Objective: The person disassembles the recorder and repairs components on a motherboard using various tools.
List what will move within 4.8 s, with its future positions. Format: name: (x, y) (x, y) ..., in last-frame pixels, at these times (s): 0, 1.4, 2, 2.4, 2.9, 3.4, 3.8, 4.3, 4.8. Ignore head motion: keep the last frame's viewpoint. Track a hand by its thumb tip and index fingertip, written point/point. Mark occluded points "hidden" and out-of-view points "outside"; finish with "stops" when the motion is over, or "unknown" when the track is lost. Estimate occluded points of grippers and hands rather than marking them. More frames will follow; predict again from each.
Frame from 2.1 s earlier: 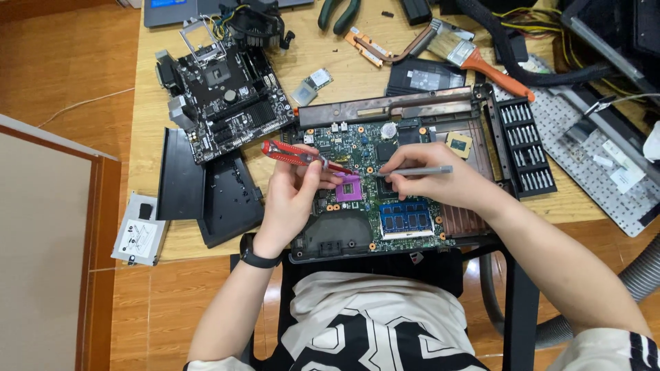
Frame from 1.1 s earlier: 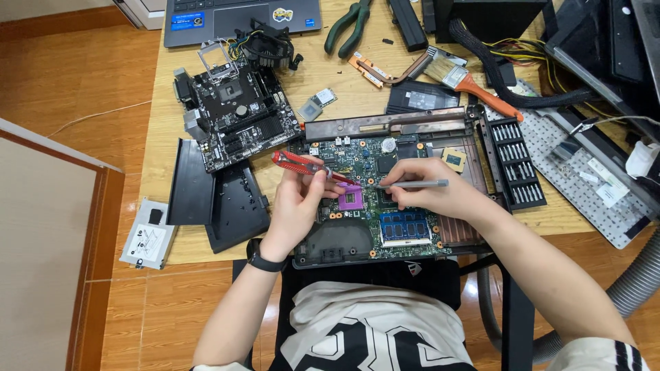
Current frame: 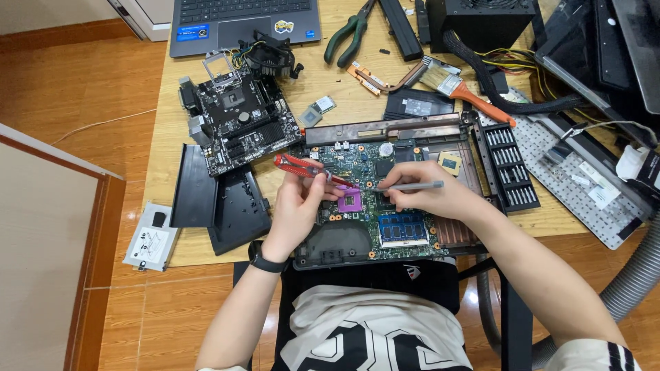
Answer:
red-handled screwdriver: (313, 171) (313, 170) (313, 170) (313, 169) (312, 169) (299, 165) (298, 164) (316, 160) (315, 161)
slim gray precision screwdriver: (408, 187) (408, 184) (409, 184) (408, 183) (408, 183) (410, 182) (393, 170) (412, 169) (410, 169)
left hand: (321, 177)/(322, 167) (322, 177)/(321, 165) (321, 177)/(321, 166) (321, 176)/(321, 165) (322, 176)/(321, 166) (310, 171)/(310, 160) (308, 169)/(307, 159) (329, 170)/(326, 156) (327, 170)/(325, 158)
right hand: (390, 196)/(383, 191) (390, 193)/(384, 189) (389, 192)/(383, 189) (390, 193)/(383, 187) (391, 193)/(383, 187) (391, 191)/(384, 186) (374, 179)/(369, 175) (393, 178)/(387, 173) (391, 178)/(382, 173)

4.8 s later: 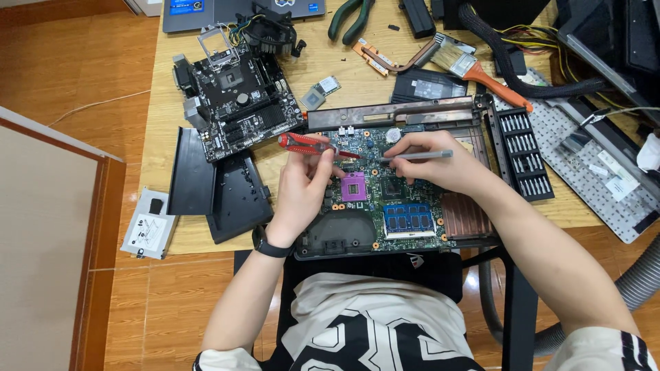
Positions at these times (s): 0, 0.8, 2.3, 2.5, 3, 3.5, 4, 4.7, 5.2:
red-handled screwdriver: (317, 146) (314, 146) (314, 132) stops
slim gray precision screwdriver: (417, 156) (415, 152) (412, 139) stops
left hand: (329, 156)/(328, 143) (325, 153)/(322, 142) (326, 140)/(322, 127) stops
right hand: (396, 165)/(387, 159) (394, 162)/(386, 157) (392, 151)/(384, 145) stops

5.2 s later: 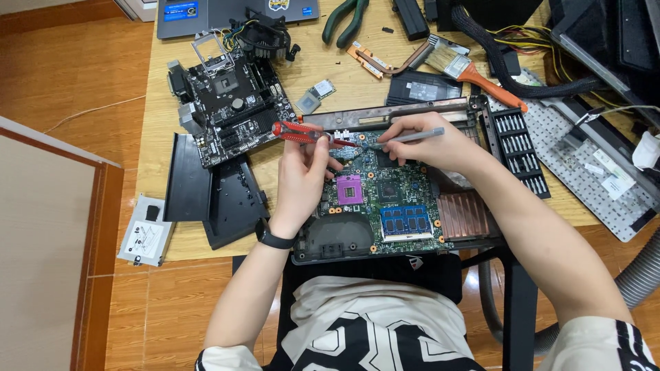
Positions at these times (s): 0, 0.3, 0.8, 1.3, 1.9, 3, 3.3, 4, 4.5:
red-handled screwdriver: (311, 135) (312, 135) (311, 134) (312, 135) (313, 136) (313, 136) (312, 137) (312, 137) (298, 117)
slim gray precision screwdriver: (409, 137) (409, 137) (410, 137) (410, 137) (410, 138) (410, 140) (409, 139) (408, 140) (461, 193)
left hand: (324, 142)/(320, 131) (324, 141)/(320, 130) (324, 140)/(319, 130) (324, 142)/(320, 131) (324, 142)/(320, 131) (325, 142)/(321, 131) (324, 143)/(320, 132) (324, 143)/(320, 132) (309, 115)/(304, 115)
right hand: (389, 148)/(382, 145) (389, 148)/(381, 145) (390, 149)/(382, 145) (390, 146)/(382, 144) (389, 147)/(381, 144) (390, 151)/(382, 147) (388, 149)/(381, 145) (389, 151)/(382, 147) (432, 215)/(432, 196)

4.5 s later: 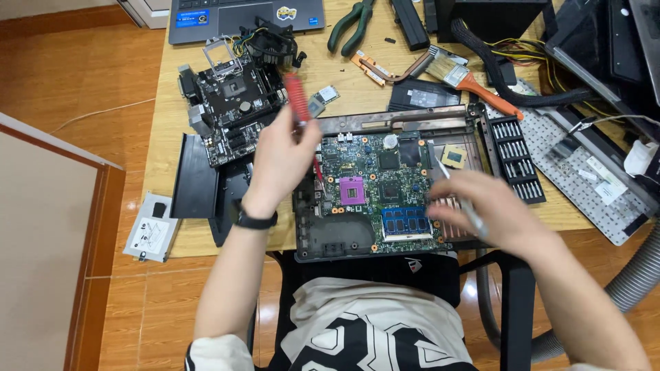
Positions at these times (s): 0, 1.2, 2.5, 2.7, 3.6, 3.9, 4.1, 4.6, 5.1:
red-handled screwdriver: (303, 122) (303, 151) (316, 138) stops
slim gray precision screwdriver: (460, 198) (518, 154) (424, 155) (414, 157) stops
green laptop motherboard with purple socket: (374, 188) (404, 164) (382, 174) stops
left hand: (314, 120)/(309, 120) (310, 142)/(314, 144) (328, 143)/(327, 136) stops
right hand: (431, 219)/(432, 201) (489, 153)/(502, 151) (403, 159)/(396, 158) (395, 164)/(390, 158) stops

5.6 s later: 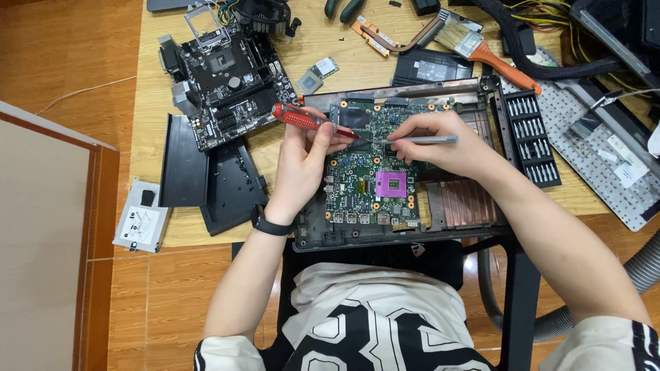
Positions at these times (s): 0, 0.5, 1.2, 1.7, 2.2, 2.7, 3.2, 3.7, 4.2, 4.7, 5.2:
red-handled screwdriver: (313, 123) (314, 123) (314, 123) (316, 124) (316, 124) (317, 125) (316, 125) (317, 125) (317, 125) (275, 121) (286, 115)
slim gray precision screwdriver: (419, 140) (420, 141) (421, 140) (421, 140) (422, 142) (421, 142) (419, 143) (420, 143) (420, 142) (407, 44) (351, 62)
left hand: (326, 125)/(325, 116) (328, 126)/(326, 117) (328, 126)/(327, 118) (330, 127)/(329, 119) (328, 127)/(328, 119) (329, 129)/(329, 121) (329, 128)/(327, 121) (330, 129)/(328, 121) (330, 129)/(328, 121) (282, 119)/(288, 120) (293, 118)/(302, 126)
right hand: (400, 149)/(392, 142) (400, 148)/(392, 143) (400, 150)/(392, 144) (400, 149)/(392, 143) (399, 150)/(392, 144) (400, 149)/(391, 143) (400, 150)/(392, 144) (400, 149)/(393, 143) (401, 149)/(392, 143) (411, 56)/(428, 42) (463, 40)/(473, 29)

